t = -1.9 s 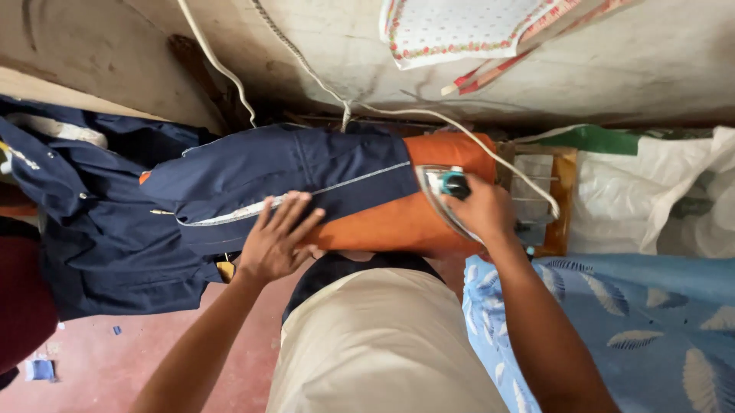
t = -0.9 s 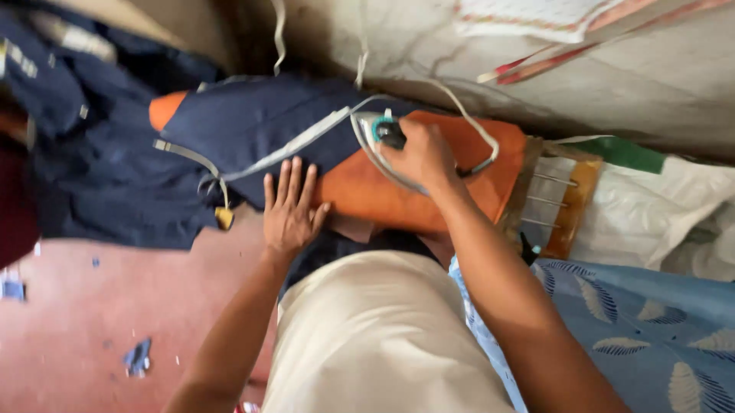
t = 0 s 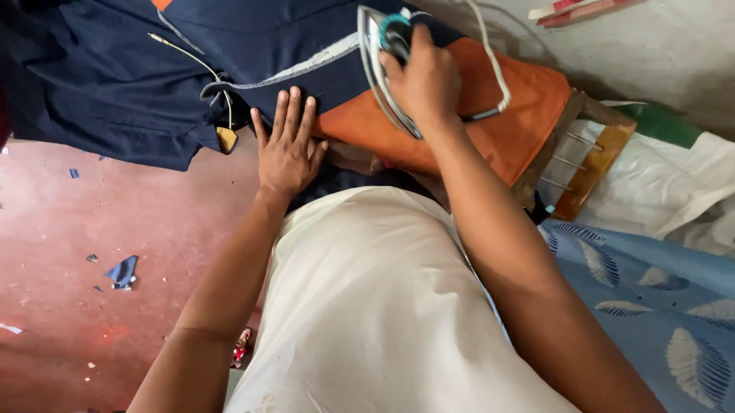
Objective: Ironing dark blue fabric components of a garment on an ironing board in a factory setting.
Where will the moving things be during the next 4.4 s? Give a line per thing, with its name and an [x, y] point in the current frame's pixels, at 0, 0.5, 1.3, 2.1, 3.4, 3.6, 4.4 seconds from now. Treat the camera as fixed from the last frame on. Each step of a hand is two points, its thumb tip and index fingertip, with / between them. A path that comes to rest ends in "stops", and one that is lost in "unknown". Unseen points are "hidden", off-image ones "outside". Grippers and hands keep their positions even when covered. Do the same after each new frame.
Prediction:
clothes iron with teal dial: [397, 69] [354, 83] [428, 61] [357, 73] [438, 93] [389, 45] [312, 76]
navy garment piece with white-stitched seams: [293, 52] [299, 44] [295, 50] [292, 39] [283, 45] [267, 49] [259, 52]
left hand: [327, 140]/[312, 99] [311, 145]/[295, 105] [308, 142]/[294, 100] [287, 99]/[270, 58] [346, 128]/[320, 82] [335, 135]/[311, 92] [260, 111]/[261, 122]
right hand: [382, 56]/[413, 46] [330, 92]/[331, 63] [417, 33]/[448, 28] [340, 71]/[358, 50] [426, 78]/[449, 83] [368, 34]/[393, 29] [287, 78]/[309, 52]

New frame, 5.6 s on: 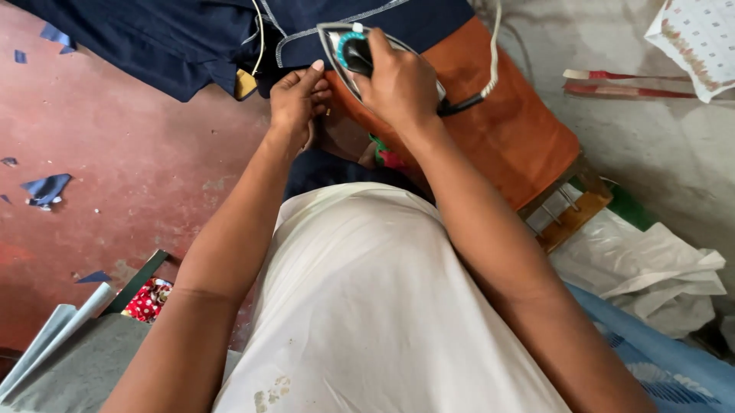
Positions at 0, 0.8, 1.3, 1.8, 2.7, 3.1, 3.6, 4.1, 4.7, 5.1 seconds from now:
clothes iron with teal dial: [374, 69] [338, 48] [412, 51] [454, 43] [402, 51] [479, 47] [545, 137] [524, 151] [390, 55] [462, 73]
navy garment piece with white-stitched seams: [350, 17] [354, 5] [355, 1] [355, 1] [355, 1] [355, 1] [360, 3] [388, 17] [372, 8] [356, 11]
left hand: [320, 61]/[317, 77] [288, 72]/[289, 80] [377, 82]/[362, 31] [385, 95]/[372, 41] [349, 91]/[321, 45] [405, 106]/[394, 55] [479, 67]/[472, 7] [350, 106]/[359, 52] [282, 66]/[296, 72] [285, 56]/[289, 78]
right hand: [352, 72]/[375, 45] [319, 66]/[341, 44] [382, 51]/[406, 41] [418, 43]/[451, 27] [363, 56]/[379, 34] [449, 18]/[464, 24] [515, 119]/[535, 129] [492, 145]/[512, 150] [359, 79]/[362, 56] [425, 62]/[450, 54]

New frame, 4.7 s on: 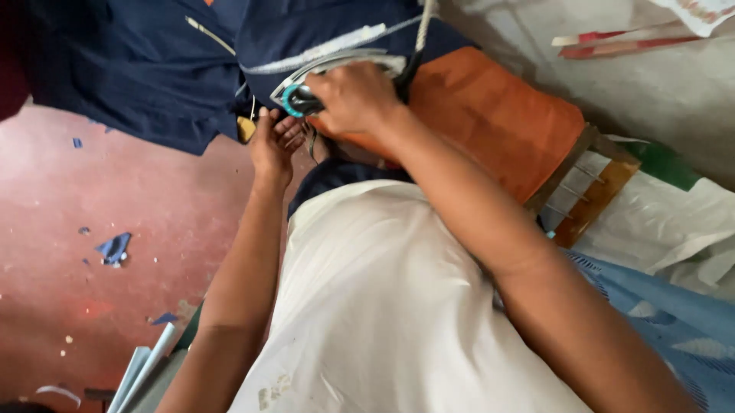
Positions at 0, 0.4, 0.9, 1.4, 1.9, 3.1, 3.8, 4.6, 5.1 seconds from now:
clothes iron with teal dial: [338, 85] [399, 80] [573, 194] [591, 196] stops
navy garment piece with white-stitched seams: [333, 37] [320, 43] [332, 43] [318, 38] [380, 102] [293, 59] [343, 84] [365, 77] [392, 81]
left hand: [262, 111]/[278, 112] [264, 100]/[272, 118] [271, 97]/[261, 96] [377, 19]/[372, 13] [349, 208]/[348, 216] [170, 80]/[178, 81] [269, 183]/[263, 179] [312, 143]/[307, 146] [306, 145]/[302, 130]
right hand: [325, 108]/[322, 87] [385, 76]/[407, 64] [583, 172]/[598, 178] [604, 177]/[616, 184] [601, 175]/[606, 187] [379, 119]/[382, 119] [441, 196]/[451, 183] [444, 208]/[446, 202] [452, 154]/[478, 122]

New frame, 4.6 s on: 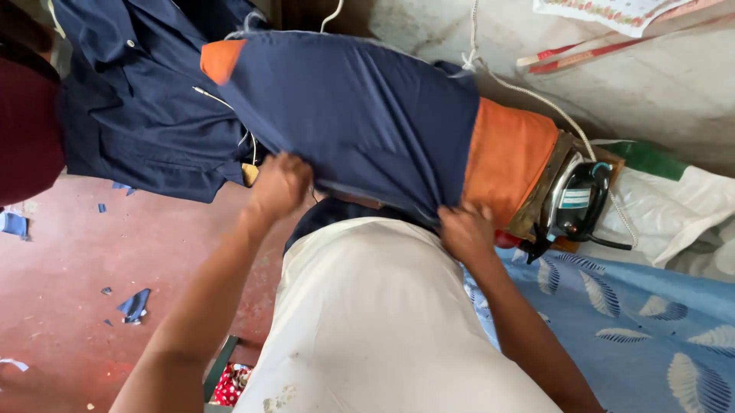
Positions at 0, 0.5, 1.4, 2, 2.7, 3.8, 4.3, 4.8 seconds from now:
navy garment piece with white-stitched seams: [350, 115] [370, 114] [381, 109] stops
red spray bottle with black nozzle: [517, 242] [517, 242] [517, 242] [517, 242] [521, 240] [560, 284] [548, 248] [501, 211]
left hand: [310, 177]/[305, 180] [305, 179]/[300, 166] [356, 160]/[360, 123] [386, 165]/[387, 138] [472, 171]/[474, 160] unknown
right hand: [441, 224]/[442, 218] [436, 170]/[455, 139] [394, 180]/[408, 141] [427, 180]/[455, 149] [529, 238]/[536, 242] [575, 267]/[569, 260] [536, 212]/[537, 217] [475, 174]/[485, 187]

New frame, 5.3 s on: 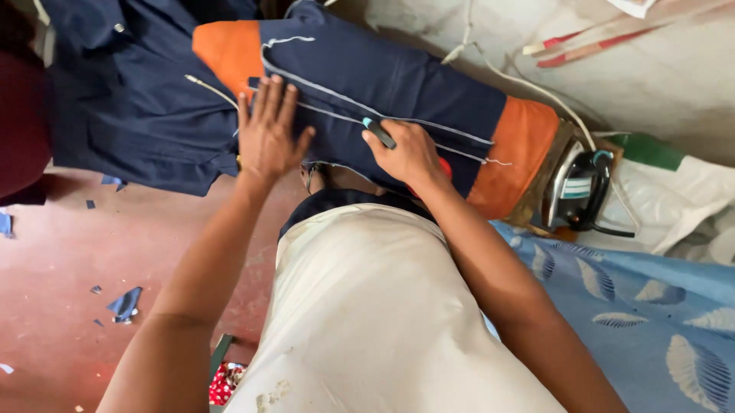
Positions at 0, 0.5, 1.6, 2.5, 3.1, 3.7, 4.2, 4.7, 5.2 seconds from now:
clothes iron with teal dial: [579, 189] [579, 189] [579, 189] [590, 188] [538, 168] [521, 159] [479, 147] [431, 132] [423, 127]
red spray bottle with black nozzle: [416, 156] [343, 122] [531, 238] [542, 231] stops
left hand: [312, 129]/[292, 87] [239, 125]/[214, 102] [450, 168]/[463, 152] [462, 172]/[499, 126] [468, 171]/[505, 127] [451, 170]/[460, 144] [408, 132]/[403, 127] [363, 115]/[361, 107] [373, 126]/[384, 98]
right hand: [367, 134]/[384, 141] [289, 103]/[312, 118] [544, 236]/[550, 237] [611, 170]/[608, 173] [534, 171]/[541, 156] [511, 161]/[515, 142] [471, 149]/[477, 131] [412, 138]/[422, 115] [405, 135]/[414, 117]

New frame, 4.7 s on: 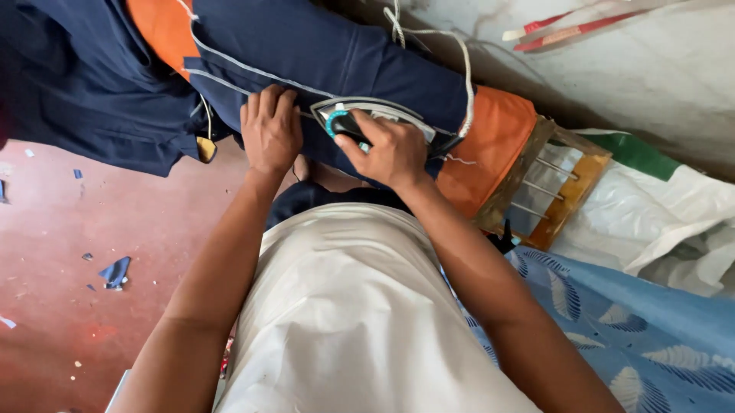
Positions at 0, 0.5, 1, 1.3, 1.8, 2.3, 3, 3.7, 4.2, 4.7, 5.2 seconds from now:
clothes iron with teal dial: [370, 128] [366, 121] [443, 145] [440, 143] [431, 149] [359, 122] [362, 126] [294, 99] [237, 74] [210, 63] [335, 121]
navy garment piece with white-stitched seams: [322, 75] [322, 75] [322, 75] [322, 75] [322, 75] [322, 75] [335, 87] [326, 87] [311, 87] [319, 89] [316, 94]
left hand: [296, 105]/[293, 96] [302, 119]/[309, 88] [354, 145]/[349, 110] [352, 146]/[350, 110] [349, 151]/[345, 112] [292, 127]/[272, 91] [228, 61]/[196, 69] [192, 56]/[179, 60] [142, 49]/[152, 61] [116, 57]/[112, 91] [180, 65]/[174, 92]
right hand: [336, 137]/[350, 111] [330, 132]/[345, 111] [415, 155]/[438, 143] [417, 149]/[435, 126] [406, 157]/[418, 134] [330, 134]/[347, 109] [339, 136]/[356, 112] [268, 110]/[278, 84] [213, 88]/[220, 58] [193, 75]/[187, 45] [320, 133]/[329, 104]

